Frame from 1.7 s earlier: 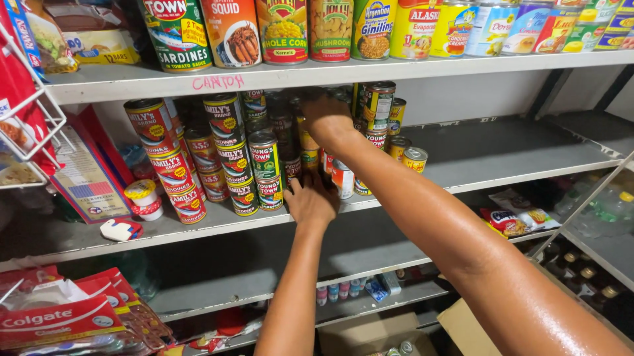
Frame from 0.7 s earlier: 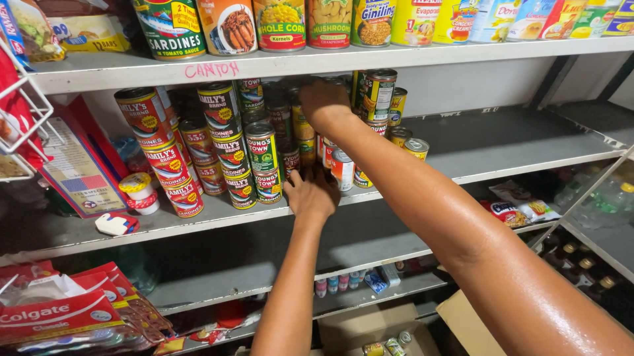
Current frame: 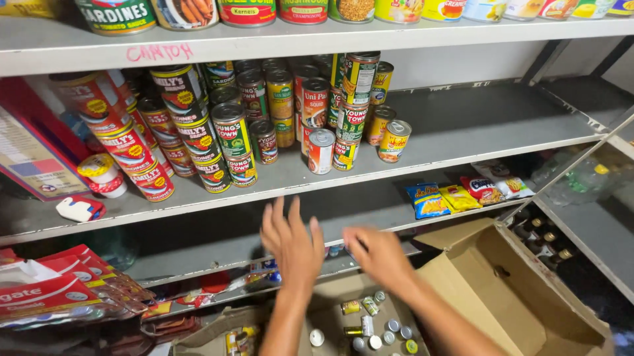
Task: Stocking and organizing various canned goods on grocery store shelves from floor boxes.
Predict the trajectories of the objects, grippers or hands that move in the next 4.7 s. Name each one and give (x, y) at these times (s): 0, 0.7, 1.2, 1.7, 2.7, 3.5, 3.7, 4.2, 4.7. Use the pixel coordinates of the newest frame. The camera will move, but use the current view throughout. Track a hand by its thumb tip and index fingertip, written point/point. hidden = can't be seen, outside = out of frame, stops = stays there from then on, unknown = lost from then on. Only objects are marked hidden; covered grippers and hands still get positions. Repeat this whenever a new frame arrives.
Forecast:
yellow 555 sardine can: hidden (346, 345) (346, 345) (346, 345) (346, 341) outside outside (342, 351) (347, 339)
yellow 555 sardine can: (351, 308) (351, 308) (351, 308) (351, 308) hidden (351, 306) (347, 310) (362, 336) outside
left hand: (316, 223)/(295, 202) outside outside outside (352, 351)/(340, 342) outside outside (334, 350)/(330, 344) (340, 333)/(338, 328)
right hand: (347, 240)/(344, 234) outside outside outside outside (353, 311)/(358, 303) (350, 310)/(358, 305) (363, 329)/(362, 328) outside

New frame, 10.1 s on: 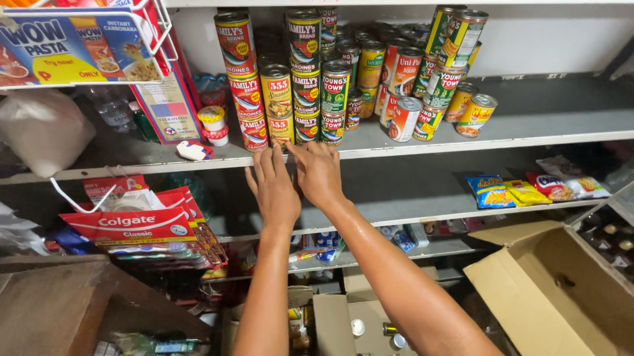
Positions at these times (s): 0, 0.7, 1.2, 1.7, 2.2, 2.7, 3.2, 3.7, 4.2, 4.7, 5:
gold and black can: (451, 337) (451, 337) (451, 337) (451, 337) (451, 337) (451, 337) (451, 337) (449, 342) outside outside outside
gold and black can: hidden outside outside outside outside outside outside outside (377, 355) (376, 345) (378, 350)
white and green labelled can: hidden outside outside outside outside outside (363, 351) (368, 353) (378, 351) (378, 351) (371, 337)
left hand: (290, 173)/(275, 147) outside outside outside outside outside/(387, 354) outside/(375, 346) outside/(363, 354) (384, 343)/(379, 347) (379, 330)/(376, 336) (387, 350)/(372, 345)
right hand: (298, 161)/(289, 145) (437, 352)/(423, 341) outside outside outside outside (450, 346)/(451, 330) (445, 344)/(453, 332) outside (425, 353)/(424, 347) (431, 355)/(428, 350)

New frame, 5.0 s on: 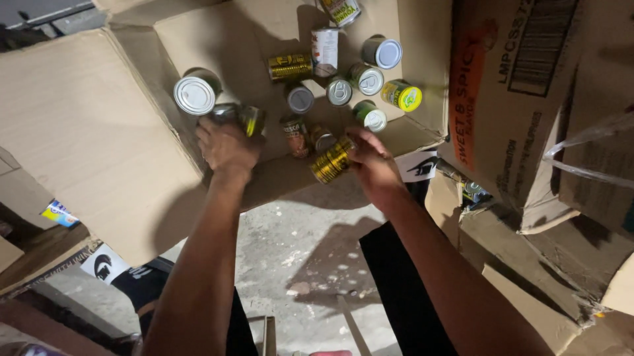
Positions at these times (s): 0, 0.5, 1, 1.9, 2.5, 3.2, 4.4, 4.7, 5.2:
gold and black can: (334, 159) (367, 180) (366, 180) (331, 241) (272, 215) (270, 248) hidden hidden hidden
gold and black can: (290, 67) (290, 67) (290, 75) (263, 219) (228, 190) (214, 233) hidden hidden hidden
gold and black can: (252, 122) (262, 140) (262, 140) (262, 140) (262, 140) (262, 140) hidden hidden hidden
white and green labelled can: (224, 115) (228, 121) (231, 126) (231, 126) (231, 126) (231, 126) hidden hidden hidden
left hand: (265, 136)/(231, 127) (256, 76)/(244, 57) (287, 90)/(272, 66) (245, 232)/(227, 197) (206, 206)/(197, 171) (210, 262)/(180, 212) unknown
right hand: (355, 152)/(350, 131) (376, 159)/(357, 152) (376, 171)/(357, 156) (320, 266)/(313, 230) (239, 240)/(243, 196) (237, 286)/(237, 245) unknown

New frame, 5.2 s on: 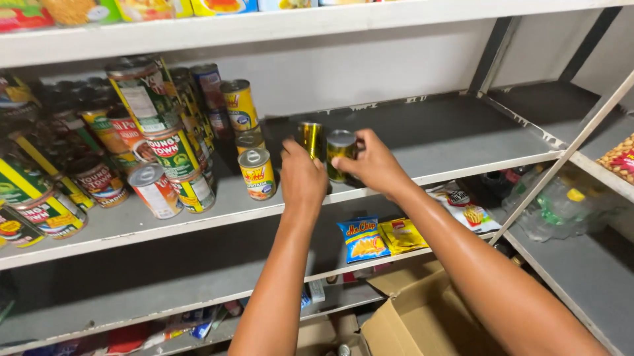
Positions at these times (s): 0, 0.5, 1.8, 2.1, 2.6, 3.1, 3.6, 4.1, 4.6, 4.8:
gold and black can: (341, 154) (341, 152) (204, 206) (217, 208) (218, 210) (220, 210) (223, 210) (202, 207) (173, 127) (176, 100)
gold and black can: (311, 141) (311, 139) (191, 170) (195, 171) hidden hidden hidden (188, 136) stops
left hand: (321, 164)/(293, 143) (320, 171)/(294, 143) (234, 229)/(203, 198) (241, 227)/(208, 201) (241, 231)/(210, 203) (241, 230)/(211, 201) (243, 231)/(213, 202) (242, 225)/(212, 198) (243, 229)/(212, 200) (241, 225)/(229, 212)
right hand: (335, 163)/(348, 138) (336, 168)/(341, 131) (214, 207)/(224, 184) (216, 176)/(208, 161) (218, 140)/(216, 137) (211, 128)/(215, 126) (208, 123)/(213, 118) (202, 206)/(202, 188) (187, 115)/(201, 104) (185, 82)/(185, 70)

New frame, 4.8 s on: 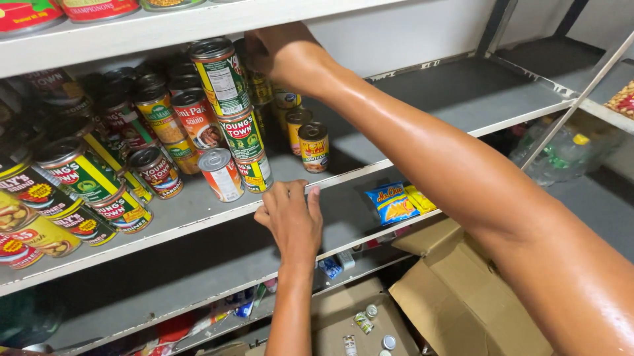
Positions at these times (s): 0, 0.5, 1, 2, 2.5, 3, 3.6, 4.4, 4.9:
left hand: (319, 191)/(305, 181) (316, 191)/(303, 184) (316, 191)/(304, 185) (316, 191)/(303, 181) (315, 225)/(302, 196) outside outside outside outside
right hand: (255, 59)/(254, 47) (243, 60)/(243, 50) (237, 58)/(238, 52) (314, 103)/(310, 94) (367, 316)/(364, 309) outside outside outside outside

